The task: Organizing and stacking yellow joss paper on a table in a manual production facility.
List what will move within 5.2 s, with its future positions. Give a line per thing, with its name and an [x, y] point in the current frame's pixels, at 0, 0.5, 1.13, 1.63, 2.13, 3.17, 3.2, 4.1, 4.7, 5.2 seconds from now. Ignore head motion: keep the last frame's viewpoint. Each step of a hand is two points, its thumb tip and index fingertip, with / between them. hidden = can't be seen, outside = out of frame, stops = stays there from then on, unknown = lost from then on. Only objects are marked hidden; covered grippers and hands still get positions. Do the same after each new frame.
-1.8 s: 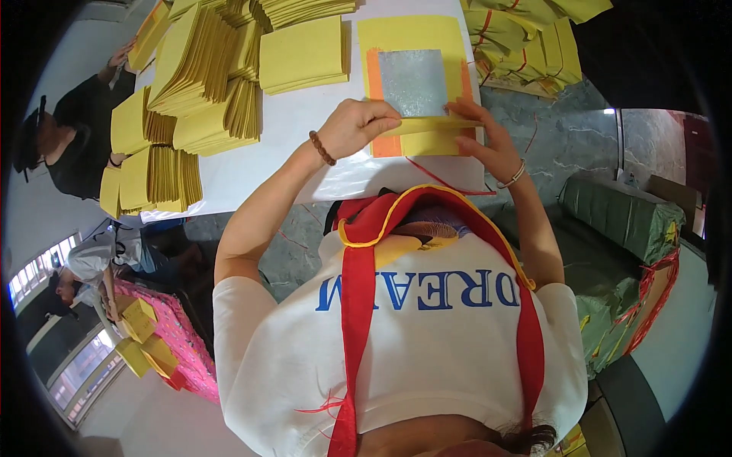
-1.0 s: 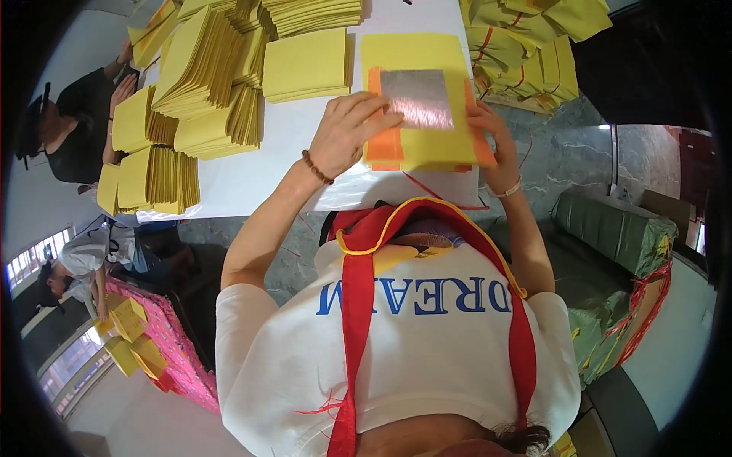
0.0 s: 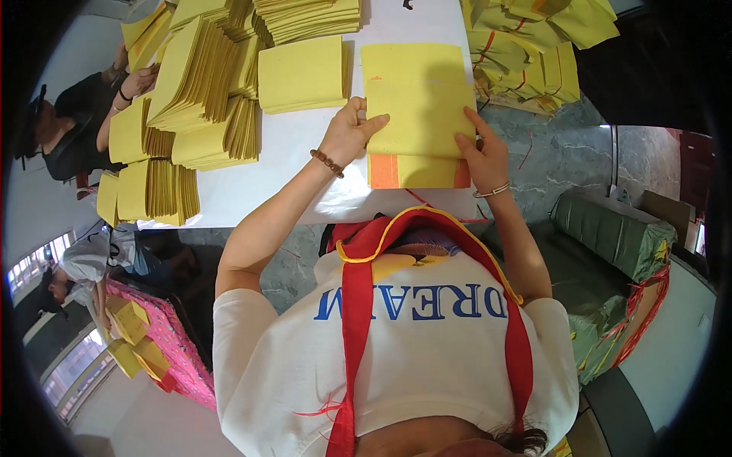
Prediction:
bunch of yellow joss paper with silver foil: [420, 118] [419, 118] [420, 115] [299, 73] [310, 76] [298, 69] stops
left hand: [385, 120]/[373, 120] [429, 180]/[441, 133] [423, 150]/[442, 122] [294, 91]/[309, 68] [314, 103]/[321, 78] [393, 162]/[393, 154] [392, 158]/[391, 152] [381, 181]/[389, 172] [372, 116]/[361, 96] [395, 183]/[403, 168]
right hand: [457, 137]/[464, 110] [457, 141]/[464, 114] [456, 167]/[478, 130] [442, 172]/[451, 138] [444, 172]/[451, 139] [477, 147]/[456, 138] [477, 147]/[456, 139] [494, 142]/[473, 112] [489, 139]/[472, 112] [452, 158]/[450, 139]

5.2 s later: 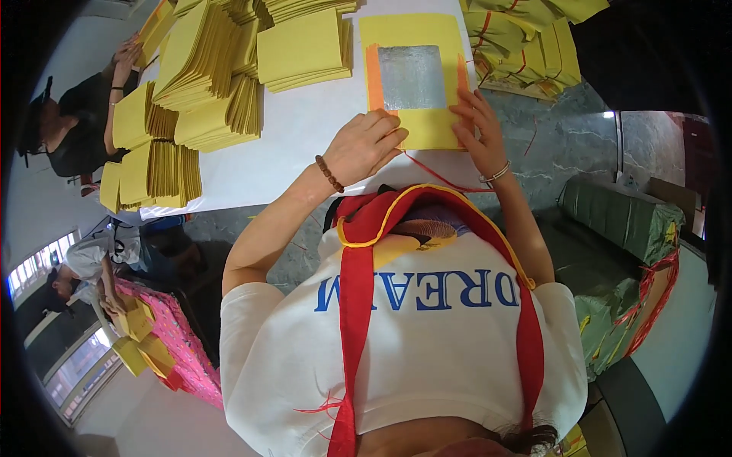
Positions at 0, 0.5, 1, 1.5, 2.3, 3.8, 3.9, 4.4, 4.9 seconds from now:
bunch of yellow joss paper with silver foil: [414, 81] [414, 79] [414, 80] [415, 79] [421, 92] [416, 82] [416, 80] [330, 31] [307, 52]
left hand: [399, 150]/[405, 134] [391, 120]/[388, 122] [391, 114]/[391, 118] [385, 135]/[390, 96] [373, 101]/[370, 104] [428, 123]/[434, 86] [428, 121]/[435, 85] [331, 57]/[350, 27] [310, 81]/[324, 47]
right hand: [455, 125]/[452, 107] [485, 115]/[453, 110] [485, 115]/[454, 108] [456, 121]/[454, 110] [455, 115]/[458, 100] [440, 127]/[451, 91] [441, 126]/[452, 89] [436, 146]/[443, 107] unknown

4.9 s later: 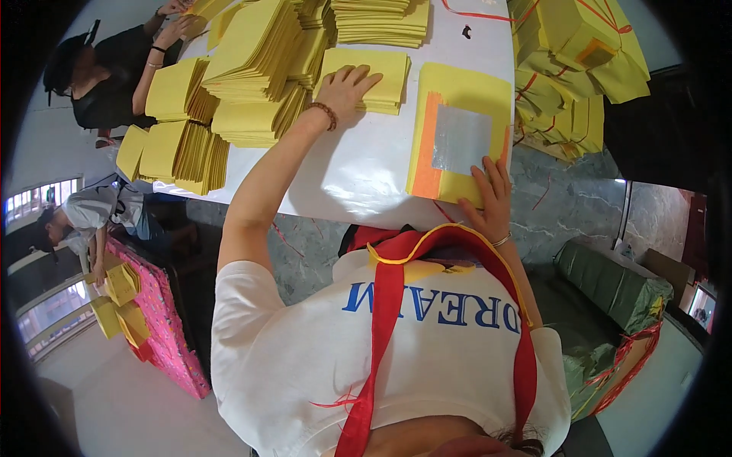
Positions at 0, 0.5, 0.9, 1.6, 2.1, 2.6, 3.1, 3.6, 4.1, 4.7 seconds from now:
left hand: [357, 103]/[378, 74] [360, 103]/[382, 67] [428, 194]/[438, 172] [427, 166]/[430, 162] [422, 201]/[453, 184] [427, 176]/[435, 172] [419, 200]/[445, 184] [422, 194]/[434, 182] [416, 186]/[419, 181] [412, 181]/[413, 178]

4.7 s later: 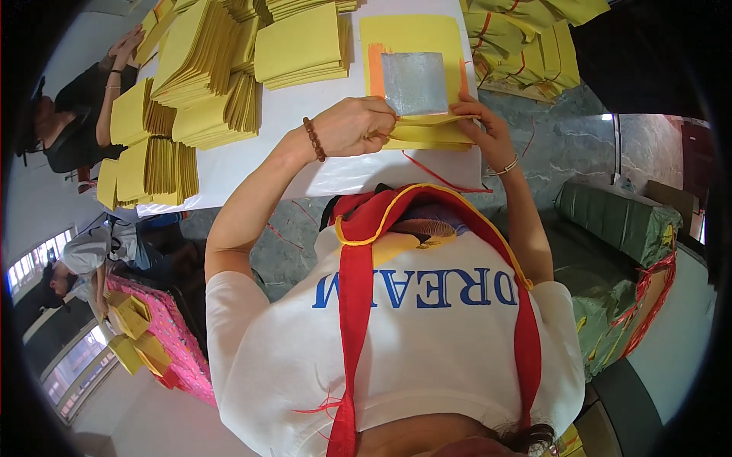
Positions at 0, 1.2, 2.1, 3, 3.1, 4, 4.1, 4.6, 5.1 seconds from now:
bunch of yellow joss paper with silver foil: [416, 83] [417, 83] [418, 81] [421, 120] [418, 111] [415, 85] stops
left hand: [374, 137]/[375, 134] [377, 133]/[377, 127] [395, 117]/[398, 100] [372, 141]/[392, 129] [377, 141]/[389, 129] [379, 89]/[371, 90] [373, 84]/[363, 81] [431, 112]/[434, 80] [426, 130]/[436, 95]
right hand: [461, 124]/[455, 112] [456, 136]/[457, 114] [463, 121]/[462, 98] [460, 141]/[453, 124] [457, 148]/[452, 133] [450, 100]/[457, 79] [450, 101]/[457, 80] [445, 105]/[457, 80] [428, 136]/[440, 99]

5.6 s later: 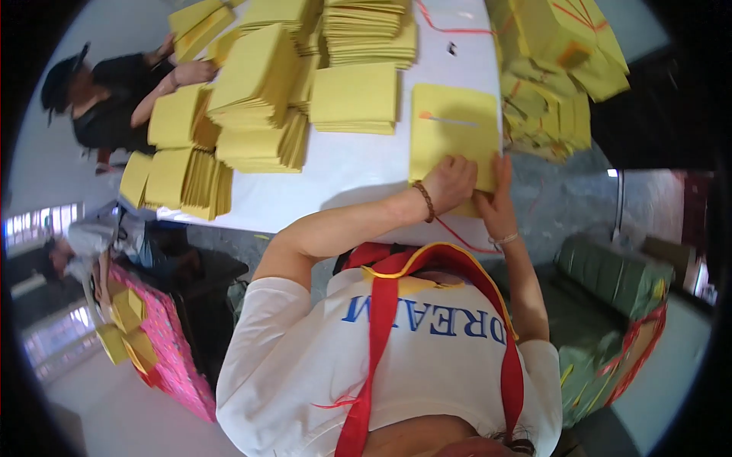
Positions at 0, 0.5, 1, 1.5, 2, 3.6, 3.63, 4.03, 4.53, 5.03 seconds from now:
bunch of yellow joss paper with silver foil: [454, 153] [382, 77] [358, 95] [361, 90] [360, 82] stops
left hand: [461, 184]/[468, 170] [373, 102]/[389, 79] [359, 120]/[363, 95] [373, 121]/[369, 91] [418, 169]/[423, 144] [426, 172]/[429, 177] [427, 173]/[430, 178] [428, 205]/[453, 191] [429, 211]/[451, 192] [430, 176]/[426, 173]
right hand: [476, 196]/[499, 158] [469, 195]/[478, 164] [469, 197]/[467, 178] [469, 195]/[465, 178] [468, 194]/[465, 178] [473, 186]/[475, 164] [473, 186]/[475, 165] [484, 180]/[482, 171] [487, 180]/[486, 177] [483, 190]/[488, 156]

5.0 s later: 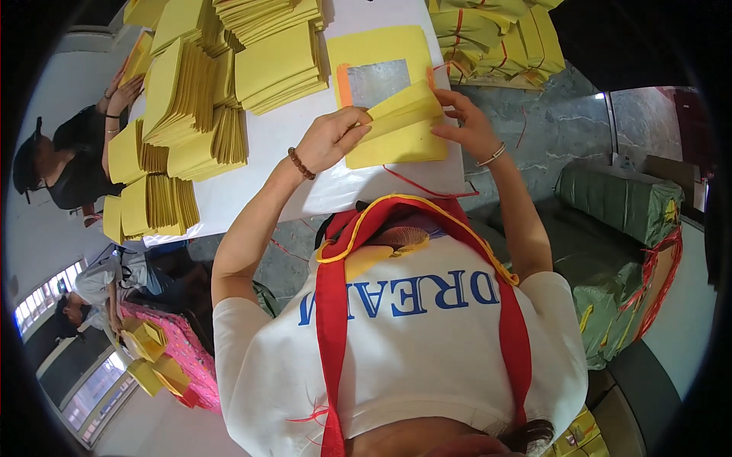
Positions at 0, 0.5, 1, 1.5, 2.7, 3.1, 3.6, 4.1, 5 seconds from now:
left hand: [366, 129]/[363, 127] [366, 136]/[367, 134] [364, 137]/[367, 131] [381, 166]/[399, 139] [382, 168]/[394, 135] [375, 157]/[382, 144] [369, 146]/[370, 133] [361, 130]/[369, 107] [355, 116]/[356, 111]
right hand: [434, 129]/[432, 92] [436, 136]/[432, 98] [445, 130]/[432, 97] [455, 122]/[446, 92] [451, 115]/[443, 89] [453, 111]/[445, 88] [418, 117]/[413, 87] [420, 116]/[417, 101] [423, 114]/[435, 85]

